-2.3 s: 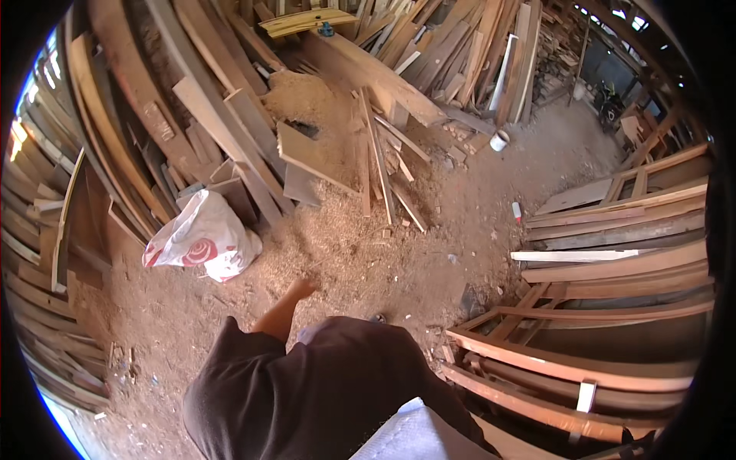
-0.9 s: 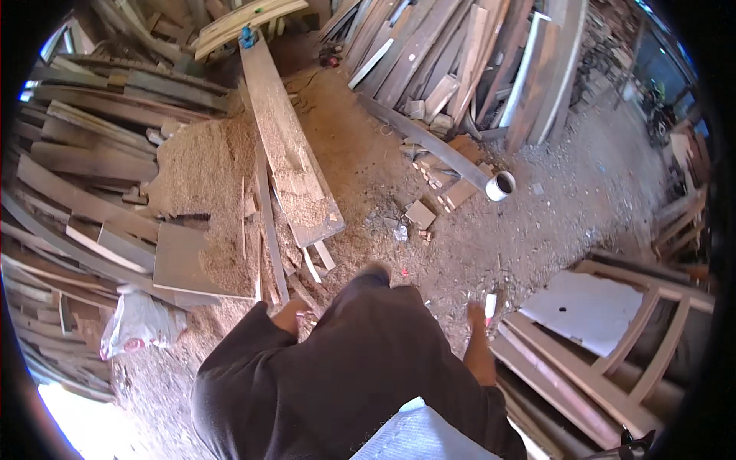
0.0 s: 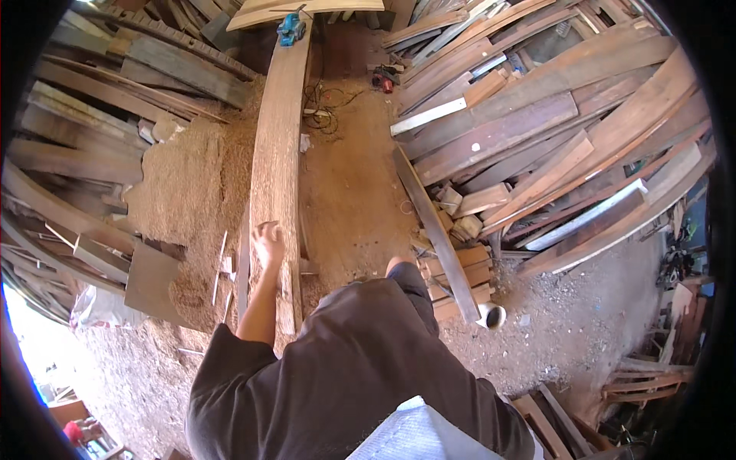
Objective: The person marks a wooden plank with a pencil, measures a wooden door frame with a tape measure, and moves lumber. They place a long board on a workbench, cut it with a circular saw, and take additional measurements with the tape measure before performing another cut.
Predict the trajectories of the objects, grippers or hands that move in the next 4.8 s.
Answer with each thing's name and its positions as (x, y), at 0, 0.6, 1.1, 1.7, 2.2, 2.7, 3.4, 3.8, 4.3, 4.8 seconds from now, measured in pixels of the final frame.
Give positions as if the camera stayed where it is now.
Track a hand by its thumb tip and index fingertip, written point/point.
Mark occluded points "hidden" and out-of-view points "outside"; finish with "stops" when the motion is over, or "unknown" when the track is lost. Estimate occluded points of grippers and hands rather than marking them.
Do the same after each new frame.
black pen-like pencil: hidden hidden hidden outside (308, 10) stops
metal try square: hidden (290, 9) (290, 9) (290, 9) (288, 15) outside stops
left hand: (277, 231)/(276, 223) (301, 173)/(300, 171) (297, 86)/(294, 84) (286, 10)/(284, 8) (289, 8)/(286, 7) (298, 15)/(293, 14) (310, 29)/(304, 29) (312, 33)/(306, 33) stops
right hand: (432, 315)/(431, 318) (461, 58)/(455, 58) outside outside (303, 10)/(299, 8) stops

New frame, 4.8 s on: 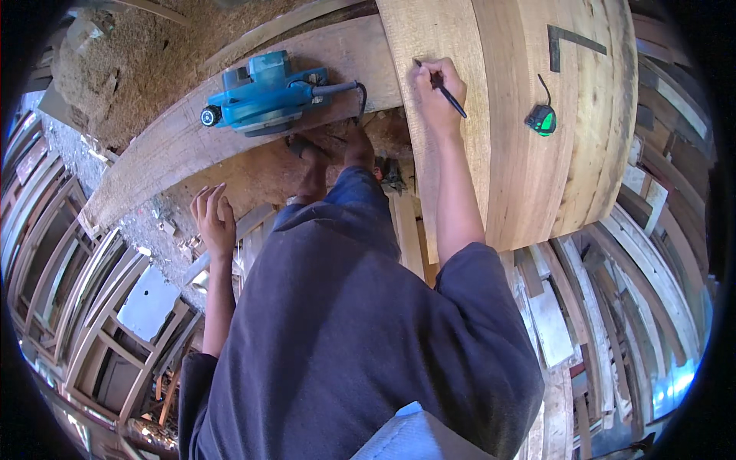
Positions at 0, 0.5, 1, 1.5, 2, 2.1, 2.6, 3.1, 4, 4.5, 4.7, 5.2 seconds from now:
black pen-like pencil: (443, 91) (433, 89) (432, 111) (406, 112) (570, 369) outside (568, 442) hidden hidden hidden hidden hidden
metal try square: (567, 34) (567, 34) (567, 34) (567, 34) (567, 34) (567, 34) (567, 34) (480, 20) (125, 161) (151, 163) (157, 157) hidden
green and black tape measure: (542, 120) (542, 120) (542, 120) (542, 120) (542, 120) (542, 120) (542, 120) (542, 120) (349, 163) (191, 148) stops
left hand: (223, 201)/(222, 185) (222, 205)/(220, 189) (220, 203)/(219, 188) (218, 205)/(216, 192) (184, 173)/(181, 159) (166, 134)/(162, 120) (471, 50)/(505, 42) (540, 36)/(564, 40) (187, 160)/(162, 155) (200, 151)/(181, 132) (198, 139)/(180, 125) outside
right hand: (419, 70)/(423, 71) (414, 67)/(419, 69) (418, 84)/(422, 86) (401, 87)/(405, 88) (574, 349)/(586, 336) outside (550, 453)/(566, 444) (636, 242)/(644, 236) (338, 176)/(363, 134) (235, 167)/(203, 149) (242, 184)/(218, 162) (526, 227)/(528, 224)

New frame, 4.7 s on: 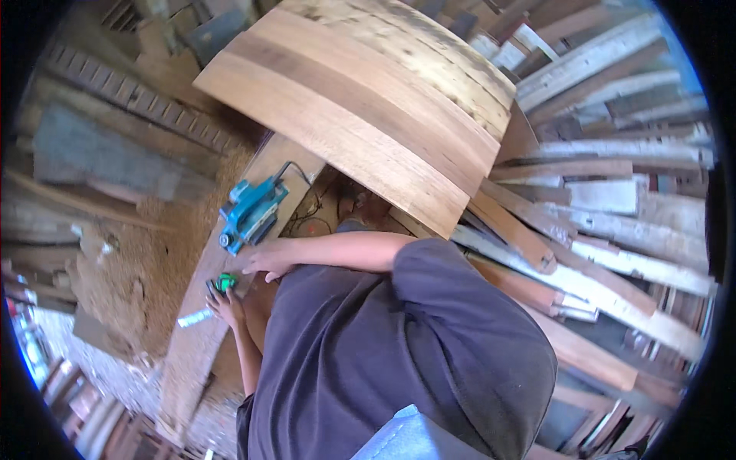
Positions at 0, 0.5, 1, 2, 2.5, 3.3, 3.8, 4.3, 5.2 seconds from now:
pale plank with dark knots and rough edges: (408, 55) (408, 55) (400, 55) (421, 23) (398, 13) stops
wide tan plank: (385, 84) (385, 84) (385, 84) (385, 84) (375, 77) (419, 21) (418, 14) (409, 7) (409, 7)
narrow dark brown plank: (362, 112) (362, 112) (362, 112) (362, 112) (362, 112) (362, 112) (362, 112) (362, 112) (391, 10)
left hand: (228, 288)/(209, 286) (234, 123)/(223, 107) (261, 10)/(253, 11) (297, 4)/outside (243, 24)/(231, 38) (406, 45)/(409, 20) (427, 51)/(424, 31) (415, 38)/(415, 19) outside
right hand: (271, 279)/(245, 271) (469, 151)/(470, 150) (493, 113)/(499, 131) (504, 103)/(522, 109) (487, 145)/(494, 162) (459, 27)/(472, 32) (424, 7)/(437, 20) (427, 14)/(437, 16) (458, 45)/(471, 61)

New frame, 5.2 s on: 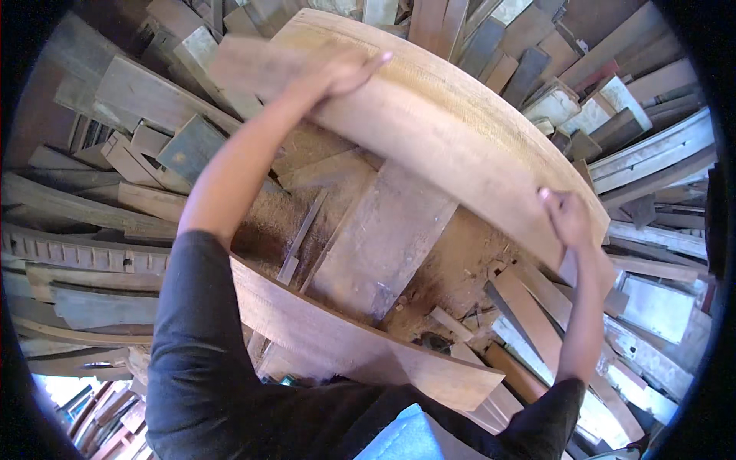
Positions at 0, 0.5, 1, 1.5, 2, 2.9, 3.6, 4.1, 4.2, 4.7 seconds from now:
blue electric planer: (284, 382) (284, 382) (284, 382) (284, 382) (284, 382) (264, 418) (289, 381) (369, 255) (386, 241) (387, 290)
narrow dark brown plank: (420, 136) (455, 101) (475, 98) (475, 98) (475, 98) (475, 98) hidden hidden hidden hidden
light tan plank: (339, 343) (339, 343) (347, 341) (383, 248) (459, 82) outside stops
left hand: (386, 56)/(350, 75) (383, 61)/(376, 31) (212, 283)/(211, 282) (261, 159)/(272, 152) (318, 97)/(306, 104) (308, 423)/(305, 411) (434, 414)/(440, 409) (387, 412)/(390, 409) (376, 421)/(378, 418) (398, 426)/(402, 421)
right hand: (539, 192)/(553, 211) (533, 146)/(556, 126) (505, 360)/(504, 365) (569, 330)/(563, 318) (589, 217)/(609, 216) (299, 403)/(281, 397) (294, 358)/(283, 354) (374, 252)/(365, 234) (380, 243)/(372, 222) (303, 299)/(283, 290)

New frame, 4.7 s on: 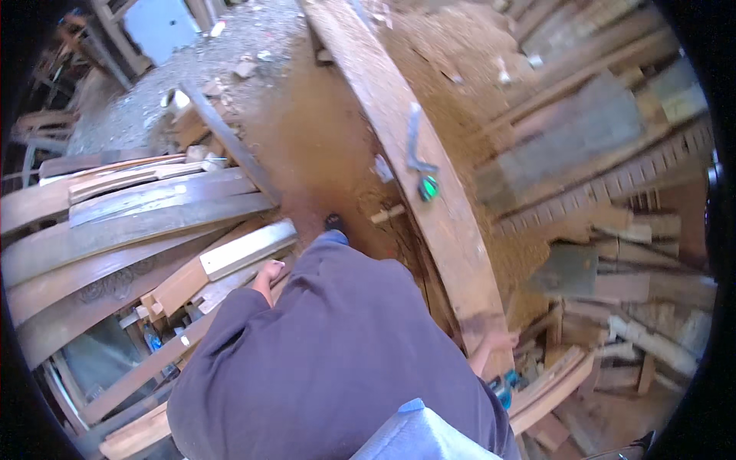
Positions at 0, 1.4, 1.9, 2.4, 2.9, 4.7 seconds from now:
green and black tape measure: (428, 187) outside outside (159, 10) outside (107, 0)
left hand: (287, 265)/(285, 266) (214, 91)/(217, 95) (186, 14)/(193, 16) (158, 17)/(157, 19) (121, 105)/(122, 105) (146, 48)/(146, 47)
right hand: (505, 326)/(520, 326) (226, 2)/outside (191, 5)/outside (160, 13)/(159, 12) outside outside

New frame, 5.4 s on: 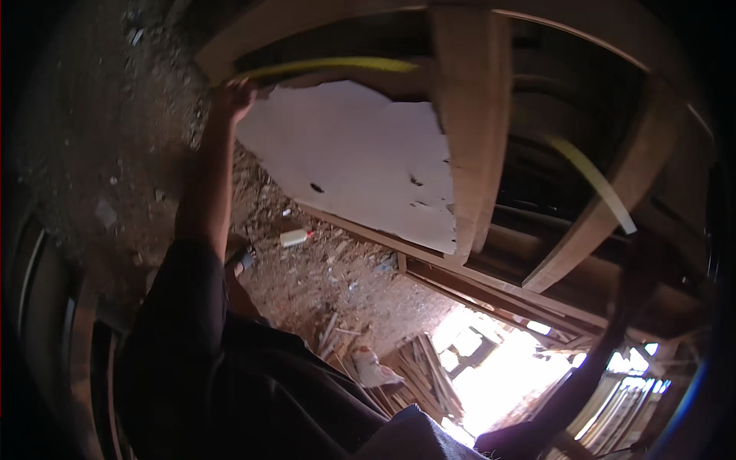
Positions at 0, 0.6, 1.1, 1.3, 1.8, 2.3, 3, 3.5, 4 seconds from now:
green and black tape measure: (642, 245) (415, 390) (480, 348) (481, 349) (440, 351) (372, 281) (466, 346) (494, 331) (498, 323)
left hand: (261, 76)/(265, 79) (703, 202)/(681, 170) (636, 345)/(631, 338) (650, 346)/(645, 341) (658, 333)/(653, 335) (650, 328)/(645, 318) (621, 339)/(616, 334) (634, 341)/(633, 332) (637, 329)/(638, 319)
right hand: (625, 272)/(623, 268) (359, 335)/(355, 332) (460, 288)/(456, 282) (464, 287)/(458, 283) (371, 264)/(368, 259) (373, 281)/(369, 278) (450, 293)/(445, 291) (490, 292)/(485, 290) (495, 290)/(492, 287)

